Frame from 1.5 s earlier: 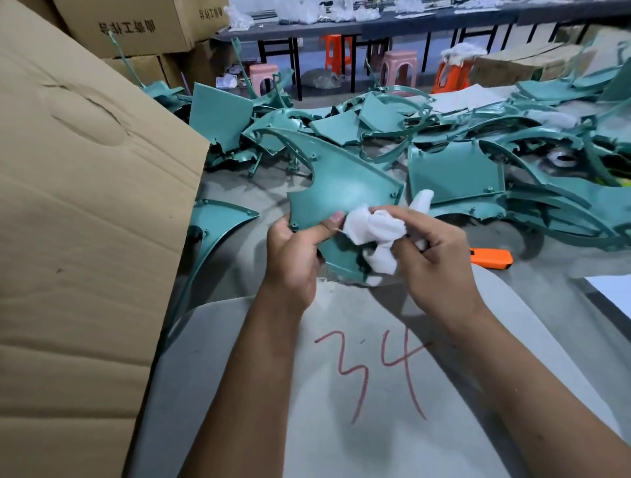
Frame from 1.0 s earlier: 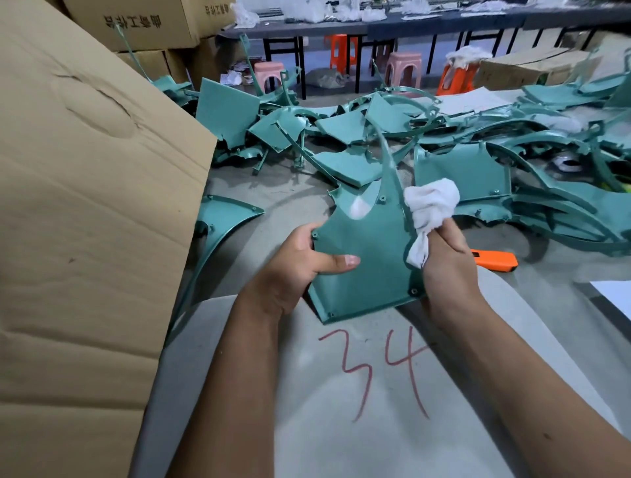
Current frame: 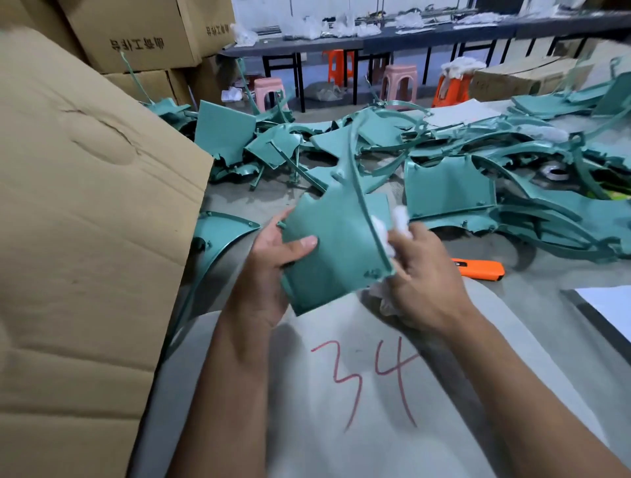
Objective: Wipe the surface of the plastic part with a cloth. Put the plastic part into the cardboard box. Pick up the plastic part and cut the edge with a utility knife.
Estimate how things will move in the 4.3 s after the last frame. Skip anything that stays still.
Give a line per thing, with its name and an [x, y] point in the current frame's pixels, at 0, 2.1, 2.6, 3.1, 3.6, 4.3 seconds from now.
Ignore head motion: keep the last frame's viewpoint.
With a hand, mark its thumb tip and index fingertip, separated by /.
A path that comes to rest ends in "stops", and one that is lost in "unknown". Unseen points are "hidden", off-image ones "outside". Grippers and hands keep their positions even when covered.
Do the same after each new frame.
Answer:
teal plastic part with curved arm: [219, 234] [219, 234] [232, 218] [303, 220] [291, 220] [295, 223]
white cloth: [388, 246] [385, 273] [385, 273] [385, 273] [370, 266] [390, 388]
orange utility knife: [475, 269] [475, 269] [475, 269] [475, 269] [454, 256] [431, 265]
left hand: [318, 245]/[318, 212] outside [223, 254]/[223, 266] [301, 231]/[320, 246] [251, 255]/[252, 222] [270, 232]/[266, 233]
right hand: [384, 254]/[381, 266] [231, 223]/[233, 217] [243, 222]/[249, 227] [424, 250]/[412, 245] [394, 236]/[408, 232] [402, 246]/[394, 234]

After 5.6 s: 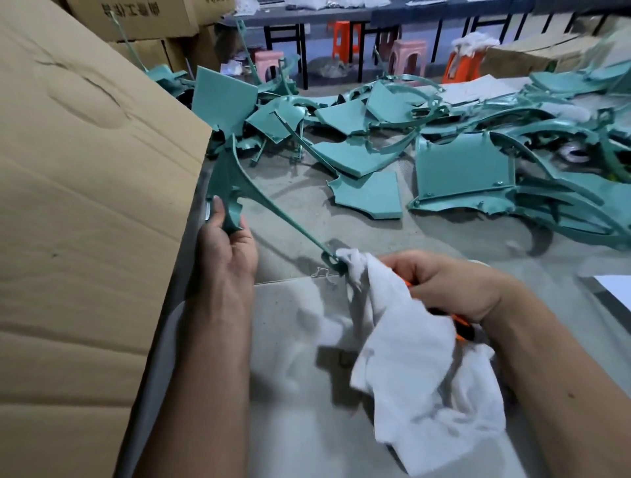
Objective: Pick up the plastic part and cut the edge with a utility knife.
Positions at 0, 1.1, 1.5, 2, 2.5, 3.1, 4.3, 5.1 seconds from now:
teal plastic part with curved arm: [228, 182] [327, 218] [327, 216] [322, 213] [323, 215] [327, 213] [235, 189] [296, 218]
orange utility knife: [449, 319] [397, 220] [405, 213] [394, 226] [393, 230] [403, 222] [396, 232] [468, 203]
left hand: [221, 200]/[227, 195] [314, 220]/[304, 216] [312, 221]/[313, 218] [309, 219]/[310, 216] [310, 219]/[309, 217] [313, 219]/[316, 217] [239, 204]/[241, 191] [292, 227]/[281, 194]
right hand: [378, 311]/[351, 294] [392, 220]/[393, 220] [399, 211]/[399, 216] [377, 217]/[386, 235] [376, 225]/[387, 238] [393, 212]/[401, 224] [369, 224]/[389, 197] [429, 203]/[436, 202]

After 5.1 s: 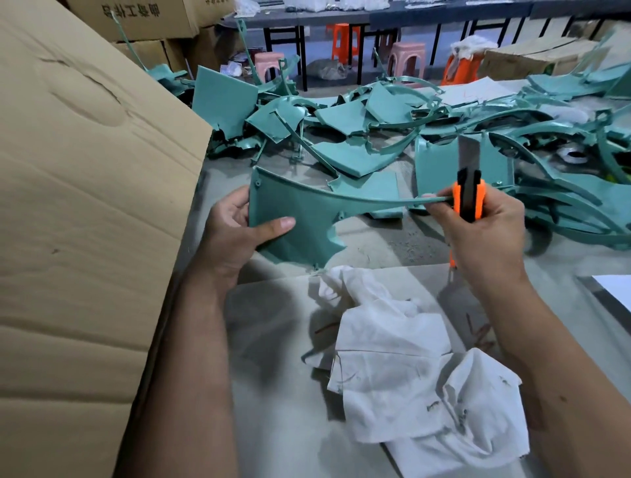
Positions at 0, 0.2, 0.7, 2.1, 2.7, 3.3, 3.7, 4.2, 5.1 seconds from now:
teal plastic part with curved arm: [296, 217] [270, 193] [334, 205] [281, 204] [297, 230] [361, 243] [348, 229] [304, 204] [291, 206]
orange utility knife: [468, 200] [477, 193] [389, 207] [405, 199] [464, 181] [412, 210] [416, 212] [400, 215] [401, 206]
left hand: [292, 225]/[282, 193] [274, 204]/[250, 202] [331, 215]/[306, 210] [250, 186]/[249, 174] [303, 239]/[325, 227] [323, 265]/[358, 204] [336, 287]/[357, 222] [310, 237]/[318, 237] [303, 231]/[304, 223]
right hand: [429, 202]/[435, 201] [434, 188]/[466, 181] [392, 204]/[390, 214] [406, 199]/[405, 196] [462, 186]/[458, 189] [412, 216]/[411, 198] [422, 220]/[420, 207] [404, 213]/[403, 204] [408, 224]/[401, 185]

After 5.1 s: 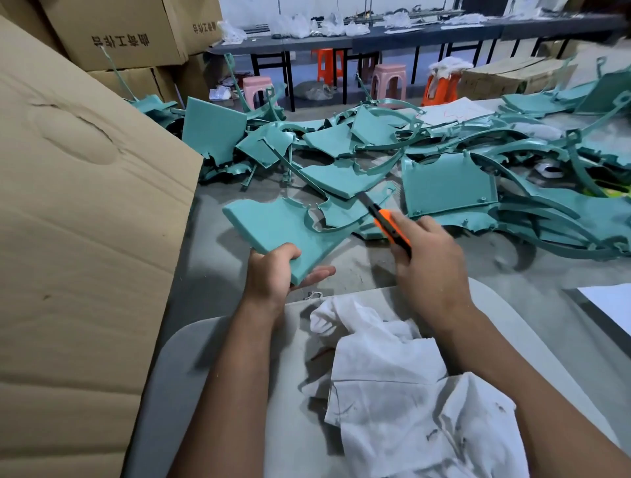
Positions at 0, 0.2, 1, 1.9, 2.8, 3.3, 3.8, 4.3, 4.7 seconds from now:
teal plastic part with curved arm: [283, 232] [281, 229] [280, 229] [281, 230] [300, 221] [302, 232] [293, 231] [294, 217] [314, 221]
orange utility knife: [390, 228] [417, 228] [396, 238] [360, 255] [395, 229] [386, 235] [385, 237] [382, 217] [361, 232]
left hand: [296, 255]/[297, 247] [292, 255]/[298, 246] [290, 258]/[291, 247] [295, 255]/[299, 247] [312, 251]/[318, 240] [311, 254]/[316, 248] [296, 254]/[307, 255] [306, 249]/[308, 234] [321, 259]/[327, 248]
right hand: [399, 244]/[390, 207] [433, 248]/[420, 206] [409, 255]/[398, 235] [371, 270]/[356, 245] [398, 244]/[395, 210] [393, 249]/[381, 212] [383, 252]/[372, 217] [379, 235]/[380, 200] [360, 246]/[363, 204]

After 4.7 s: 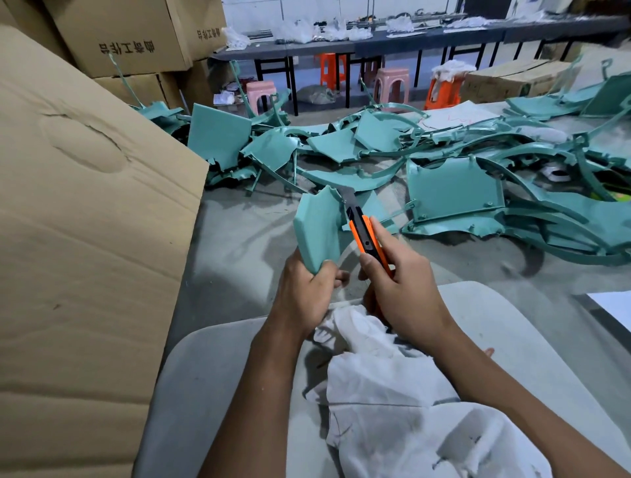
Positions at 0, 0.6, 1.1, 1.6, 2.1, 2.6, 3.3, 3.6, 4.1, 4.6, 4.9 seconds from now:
teal plastic part with curved arm: [318, 227] [327, 226] [329, 225] [319, 230] [316, 234] [311, 236] [293, 240] [282, 232] [301, 235] [319, 237] [345, 265]
orange utility knife: [366, 238] [369, 237] [371, 231] [398, 221] [392, 225] [384, 232] [371, 257] [359, 254] [373, 247] [394, 229] [379, 242]
left hand: [326, 264]/[332, 253] [331, 259]/[332, 246] [332, 260]/[334, 236] [293, 256]/[309, 205] [291, 248]/[303, 210] [296, 243]/[301, 211] [274, 235]/[278, 211] [245, 248]/[255, 209] [289, 239]/[287, 212] [303, 266]/[305, 223] [331, 264]/[303, 221]
right hand: [366, 251]/[368, 210] [372, 250]/[372, 214] [371, 247]/[377, 204] [397, 238]/[400, 189] [398, 239]/[395, 203] [387, 246]/[378, 211] [375, 267]/[352, 245] [364, 259]/[348, 237] [378, 249]/[368, 227] [398, 234]/[393, 211] [384, 246]/[376, 224]

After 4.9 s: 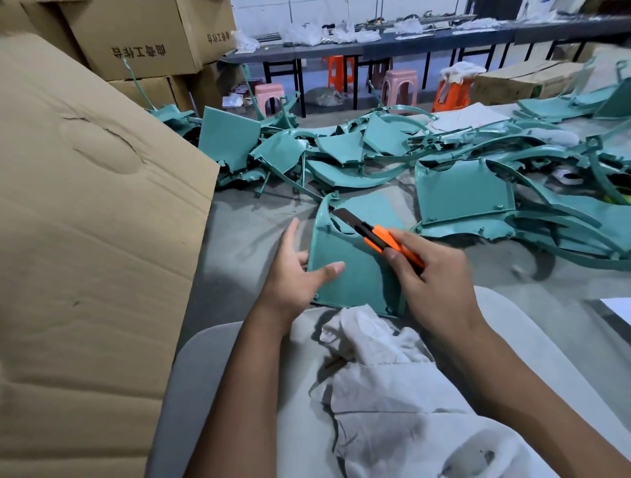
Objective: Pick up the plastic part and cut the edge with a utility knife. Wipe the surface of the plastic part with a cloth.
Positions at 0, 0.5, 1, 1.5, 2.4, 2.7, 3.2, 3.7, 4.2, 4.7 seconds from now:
teal plastic part with curved arm: [353, 266] [301, 212] [307, 225] [286, 231] [323, 231] [332, 238] [350, 254] [333, 251] [339, 253] [340, 279]
white cloth: [404, 406] [404, 406] [404, 406] [401, 429] [384, 233] [407, 227] [429, 230] [429, 241] [400, 230] [380, 242]
orange utility knife: [387, 243] [370, 254] [421, 250] [479, 294] stops
left hand: [339, 265]/[311, 223] [293, 223]/[284, 215] [287, 232]/[281, 215] [264, 235]/[260, 230] [312, 212]/[301, 213] [313, 212]/[296, 215] [330, 218]/[319, 224] [308, 219]/[309, 232] [328, 225]/[315, 229] [338, 238]/[333, 224]
right hand: [392, 248]/[384, 226] [374, 256]/[368, 246] [416, 253]/[423, 240] [365, 402]/[323, 360] [408, 254]/[418, 279] [396, 241]/[400, 216] [412, 226]/[411, 248] [388, 257]/[396, 226] [378, 243]/[377, 238] [382, 250]/[375, 238]

